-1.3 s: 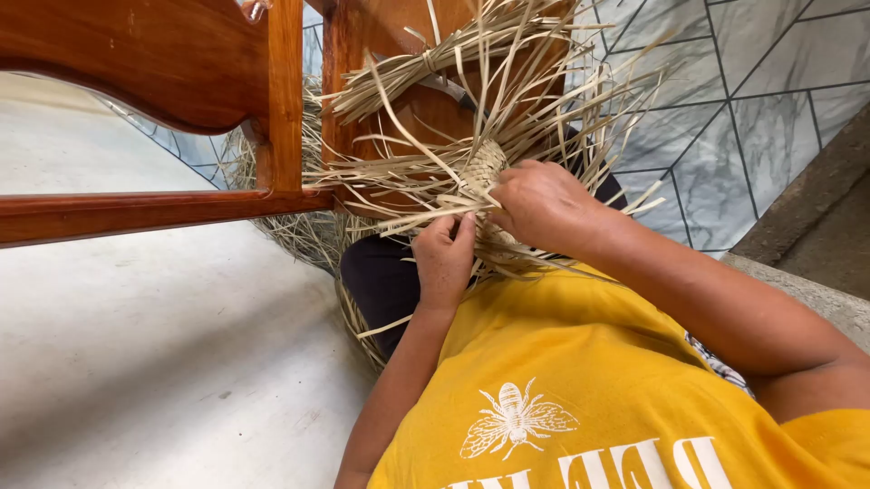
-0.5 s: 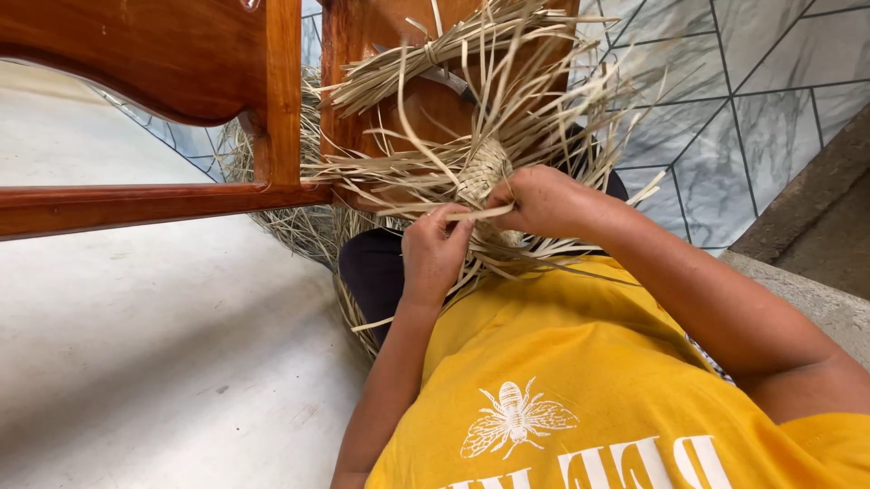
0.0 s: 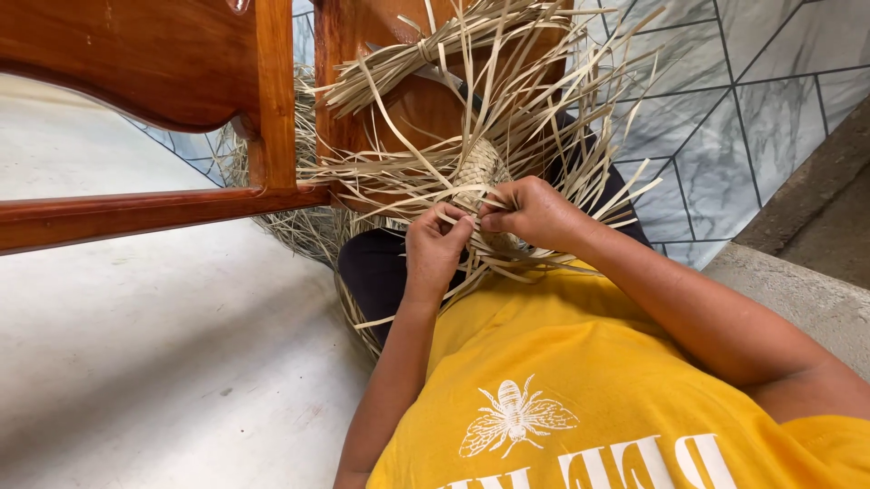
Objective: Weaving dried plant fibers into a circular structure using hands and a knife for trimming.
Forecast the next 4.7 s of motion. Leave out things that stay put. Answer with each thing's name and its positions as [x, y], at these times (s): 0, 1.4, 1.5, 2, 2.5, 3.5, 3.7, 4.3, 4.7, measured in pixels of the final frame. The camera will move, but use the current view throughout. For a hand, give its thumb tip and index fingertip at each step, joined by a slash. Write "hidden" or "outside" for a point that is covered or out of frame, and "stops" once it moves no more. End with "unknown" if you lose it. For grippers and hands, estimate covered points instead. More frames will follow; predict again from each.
right hand: [484, 227]/[485, 227] [490, 140]/[451, 120] [600, 14]/[487, 67] [519, 121]/[505, 118] [612, 108]/[662, 44] [499, 216]/[490, 218] [499, 190]/[480, 188] [495, 193]/[492, 198] [500, 204]/[516, 210]

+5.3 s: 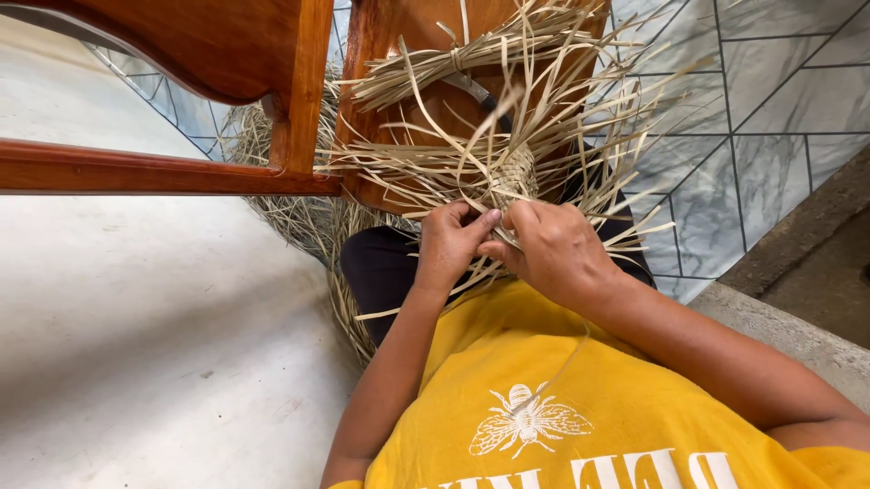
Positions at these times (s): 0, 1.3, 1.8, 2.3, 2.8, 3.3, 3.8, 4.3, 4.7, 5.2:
round woven straw piece with loose strands: [513, 187] [508, 197] [497, 191] [492, 191] [496, 191] [500, 198] [499, 193] [503, 192] [501, 206] [506, 196]
left hand: [497, 214]/[489, 227] [469, 231]/[477, 237] [484, 231]/[499, 246] [475, 241]/[487, 240] [480, 244]/[489, 252] [487, 242]/[492, 238] [487, 231]/[488, 223] [491, 231]/[487, 229] [492, 221]/[494, 227] [487, 219]/[490, 214]
right hand: [487, 244]/[512, 227] [493, 318]/[482, 293] [500, 218]/[505, 229] [504, 215]/[507, 229] [467, 225]/[469, 221] [502, 271]/[511, 265] [518, 239]/[513, 239] [491, 243]/[493, 246] [479, 213]/[488, 204] [536, 230]/[512, 230]

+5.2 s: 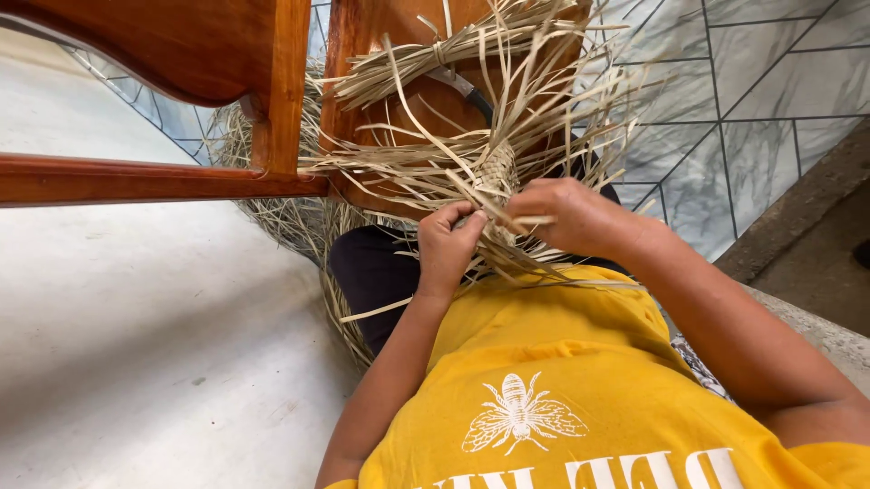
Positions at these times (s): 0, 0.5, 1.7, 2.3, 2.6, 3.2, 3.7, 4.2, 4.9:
round woven straw piece with loose strands: [498, 190] [497, 190] [470, 207] [475, 190] [475, 179] [457, 187] [462, 222] [464, 228] [464, 216]
left hand: [478, 215]/[482, 209] [479, 213]/[482, 211] [466, 208]/[467, 221] [450, 201]/[458, 197] [443, 238]/[440, 202] [412, 227]/[394, 206] [449, 233]/[449, 231] [441, 230]/[447, 235] [450, 230]/[455, 230]
right hand: [528, 225]/[503, 225] [562, 184]/[538, 210] [441, 218]/[440, 207] [441, 297]/[421, 293] [447, 252]/[445, 242] [454, 246]/[465, 241] [464, 209]/[416, 179] [455, 213]/[404, 160] [457, 227]/[452, 232]

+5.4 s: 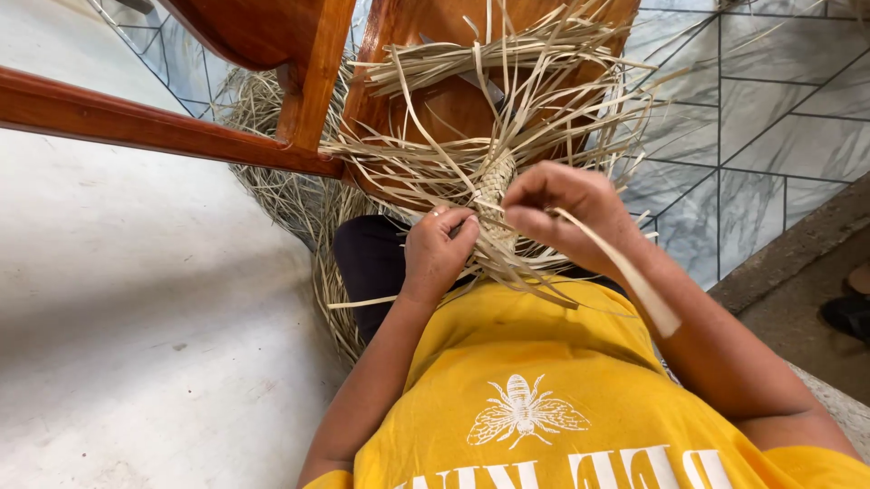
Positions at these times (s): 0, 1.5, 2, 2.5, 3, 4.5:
round woven straw piece with loose strands: [496, 201] [500, 193] [505, 225] [505, 211] [502, 215] [502, 223]
left hand: [475, 223]/[478, 220] [485, 211]/[482, 208] [495, 220]/[490, 217] [500, 222]/[497, 217] [496, 218]/[491, 211] [445, 249]/[452, 224]
right hand: [512, 217]/[507, 206] [514, 229]/[519, 232] [493, 191]/[495, 194] [524, 205]/[518, 211] [489, 177]/[481, 168] [495, 180]/[487, 175]

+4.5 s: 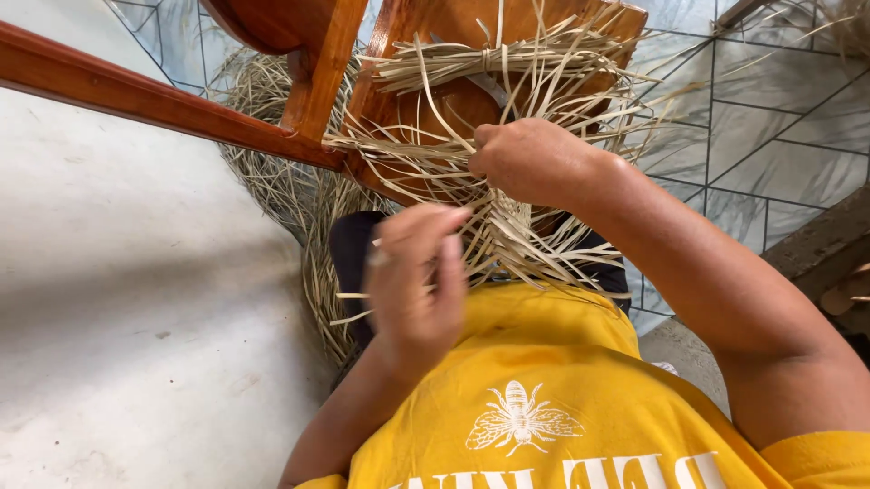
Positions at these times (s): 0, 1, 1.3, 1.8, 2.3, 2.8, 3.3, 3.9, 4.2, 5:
round woven straw piece with loose strands: [504, 217] [510, 225] [492, 206] [487, 201] [485, 195] [487, 201] [496, 227] [503, 220] [497, 218] [488, 195]
left hand: [453, 239]/[461, 213] [490, 225]/[485, 235] [473, 230]/[474, 236] [456, 222]/[457, 231] [448, 223]/[451, 235] [467, 215]/[455, 184] [485, 228]/[472, 190] [472, 278]/[474, 199] [492, 295]/[475, 216] [429, 255]/[401, 196]
right hand: [498, 174]/[489, 169] [496, 193]/[509, 190] [510, 218]/[515, 226] [564, 172]/[553, 152] [500, 232]/[489, 227] [500, 253]/[491, 250] [506, 182]/[449, 161] [519, 230]/[519, 194] [511, 310]/[528, 260] [524, 258]/[529, 241]

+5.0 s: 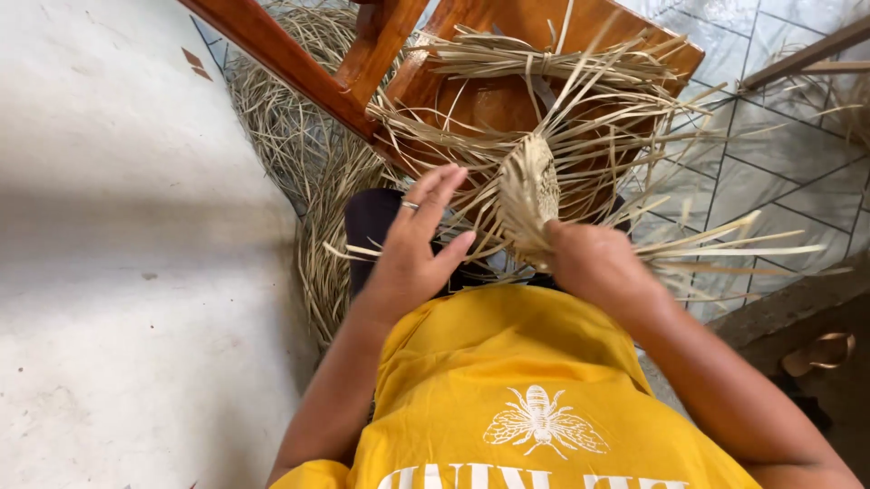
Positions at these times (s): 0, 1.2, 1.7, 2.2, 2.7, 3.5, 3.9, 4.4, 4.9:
round woven straw piece with loose strands: [530, 193] [658, 68] [556, 170] [544, 185] [537, 184] [537, 192] [544, 183] [538, 183] [532, 191]
left hand: [476, 236]/[467, 170] [548, 167]/[575, 173] [416, 156]/[399, 153] [504, 221]/[528, 202] [501, 224]/[509, 198] [473, 159]/[490, 134] [530, 172]/[513, 129] [527, 165]/[519, 125] [522, 168]/[517, 138]
right hand: [552, 262]/[559, 248] [681, 146]/[704, 152] [556, 232]/[554, 228] [525, 256]/[521, 226] [529, 231]/[537, 210] [553, 242]/[546, 231] [560, 215]/[556, 203] [590, 161]/[586, 150] [589, 162]/[580, 153]

